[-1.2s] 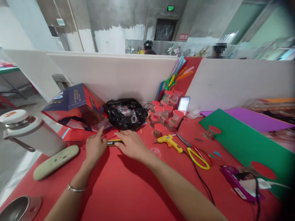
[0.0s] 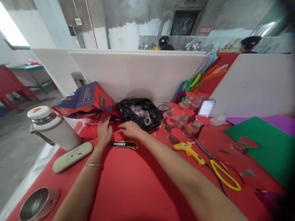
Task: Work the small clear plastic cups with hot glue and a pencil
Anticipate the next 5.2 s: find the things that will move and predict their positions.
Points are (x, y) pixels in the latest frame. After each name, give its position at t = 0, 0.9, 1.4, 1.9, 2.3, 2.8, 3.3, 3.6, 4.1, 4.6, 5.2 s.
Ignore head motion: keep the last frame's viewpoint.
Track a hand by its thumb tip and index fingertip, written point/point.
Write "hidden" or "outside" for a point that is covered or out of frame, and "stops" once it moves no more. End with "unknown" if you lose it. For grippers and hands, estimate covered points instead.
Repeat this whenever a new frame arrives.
pink patterned pencil: (95, 124) (124, 128) (202, 157) (198, 157) (200, 152) (202, 148) (200, 146) (197, 126) (176, 124) (172, 123) (191, 143)
small clear plastic cup: hidden hidden (175, 162) (172, 161) stops
red and navy gift bag: (87, 102) (93, 107) stops
plastic cup hourglass with red ends: (176, 136) (176, 136) (176, 136) (176, 136) (176, 136) (176, 136) (176, 136) (176, 136) (173, 132) (168, 129) (168, 128)
left hand: (110, 126)/(112, 116) (121, 129)/(124, 128) (180, 163)/(179, 158) (175, 162)/(179, 157) (176, 160)/(183, 158) (174, 162)/(181, 158) (174, 164)/(181, 160) (176, 163)/(180, 164) (177, 161)/(179, 163) (177, 157)/(180, 160) (170, 162)/(180, 155)
right hand: (122, 130)/(118, 129) (127, 124)/(126, 126) (193, 153)/(190, 160) (190, 152)/(185, 156) (195, 148)/(191, 155) (196, 144)/(193, 152) (199, 144)/(190, 151) (187, 129)/(188, 130) (169, 131)/(173, 126) (166, 127)/(173, 124) (187, 142)/(183, 143)

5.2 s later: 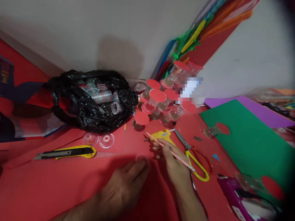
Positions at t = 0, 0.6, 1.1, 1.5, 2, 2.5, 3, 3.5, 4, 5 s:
pink patterned pencil: (169, 151) (172, 150) (171, 148) (171, 148) (168, 148) (161, 145) (147, 144) (150, 143) (163, 143) (171, 190)
small clear plastic cup: (142, 161) (145, 161) (147, 160) (149, 160) (146, 159) (144, 161) (142, 163) (142, 163) (143, 162) (146, 162)
right hand: (163, 145)/(157, 143) (163, 142)/(156, 149) (161, 140)/(156, 148) (161, 140)/(156, 149) (159, 142)/(155, 155) (151, 145)/(148, 154) (137, 147)/(140, 157) (140, 146)/(140, 153) (152, 143)/(152, 153) (153, 178)/(146, 180)

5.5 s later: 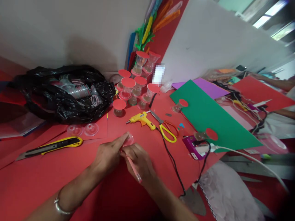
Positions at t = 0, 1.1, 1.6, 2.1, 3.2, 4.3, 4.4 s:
pink patterned pencil: (133, 166) (153, 146) (144, 126) (120, 125) (141, 173) (141, 173) (140, 170)
small clear plastic cup: (128, 139) (127, 139) (126, 139) hidden (116, 145) (119, 145) (119, 145)
left hand: (117, 149)/(127, 135) (119, 150)/(133, 139) (121, 152)/(133, 139) unknown
right hand: (123, 152)/(121, 154) (143, 141)/(137, 145) (134, 124)/(133, 134) (114, 128)/(119, 137) (139, 165)/(132, 162) (140, 163)/(132, 161) (138, 159)/(132, 157)

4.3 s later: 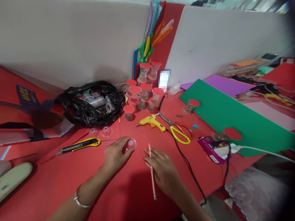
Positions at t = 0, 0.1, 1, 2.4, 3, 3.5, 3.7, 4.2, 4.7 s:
pink patterned pencil: (152, 171) (151, 168) (145, 147) (141, 153) (143, 155) (142, 154) (142, 154) (142, 154) (153, 145)
left hand: (130, 148)/(130, 140) (130, 147)/(130, 140) (130, 145)/(130, 140) (124, 149)/(130, 143) (125, 149)/(132, 143) (123, 149)/(132, 143) (124, 149)/(132, 143) (124, 149)/(131, 144) (125, 151)/(132, 143)
right hand: (151, 162)/(144, 159) (148, 157)/(143, 156) (141, 139)/(139, 143) (137, 147)/(132, 148) (142, 145)/(136, 146) (141, 145)/(135, 145) (141, 145)/(134, 145) (141, 144)/(134, 145) (144, 139)/(137, 137)

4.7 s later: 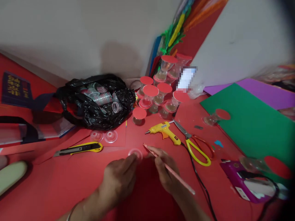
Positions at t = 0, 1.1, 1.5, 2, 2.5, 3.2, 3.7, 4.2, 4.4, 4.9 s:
pink patterned pencil: (168, 168) (131, 134) (140, 131) (138, 134) (133, 134) (157, 178) (151, 176) (151, 175) (151, 174) (162, 172)
right hand: (155, 157)/(146, 151) (121, 138)/(128, 147) (131, 131)/(136, 138) (128, 134)/(134, 143) (124, 137)/(130, 146) (144, 164)/(144, 163) (140, 166)/(139, 165) (139, 163)/(139, 164) (140, 163)/(139, 163) (148, 158)/(148, 151)

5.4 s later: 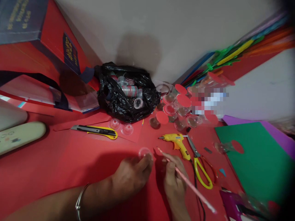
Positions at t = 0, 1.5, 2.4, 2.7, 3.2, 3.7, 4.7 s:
pink patterned pencil: (184, 179) (142, 138) (180, 148) (180, 196) (160, 195) (156, 194) (175, 188)
small clear plastic cup: (146, 155) (144, 155) (145, 154) (149, 155) (151, 156) stops
left hand: (142, 168)/(152, 160) (145, 170)/(148, 167) (140, 168)/(152, 158) (138, 157)/(153, 154) (142, 155)/(154, 159) (145, 156)/(155, 161) (146, 157)/(156, 162)
right hand: (169, 160)/(161, 156) (133, 143)/(140, 152) (165, 143)/(163, 153) (166, 174)/(161, 172) (151, 174)/(145, 178) (149, 172)/(143, 175) (165, 170)/(159, 177)

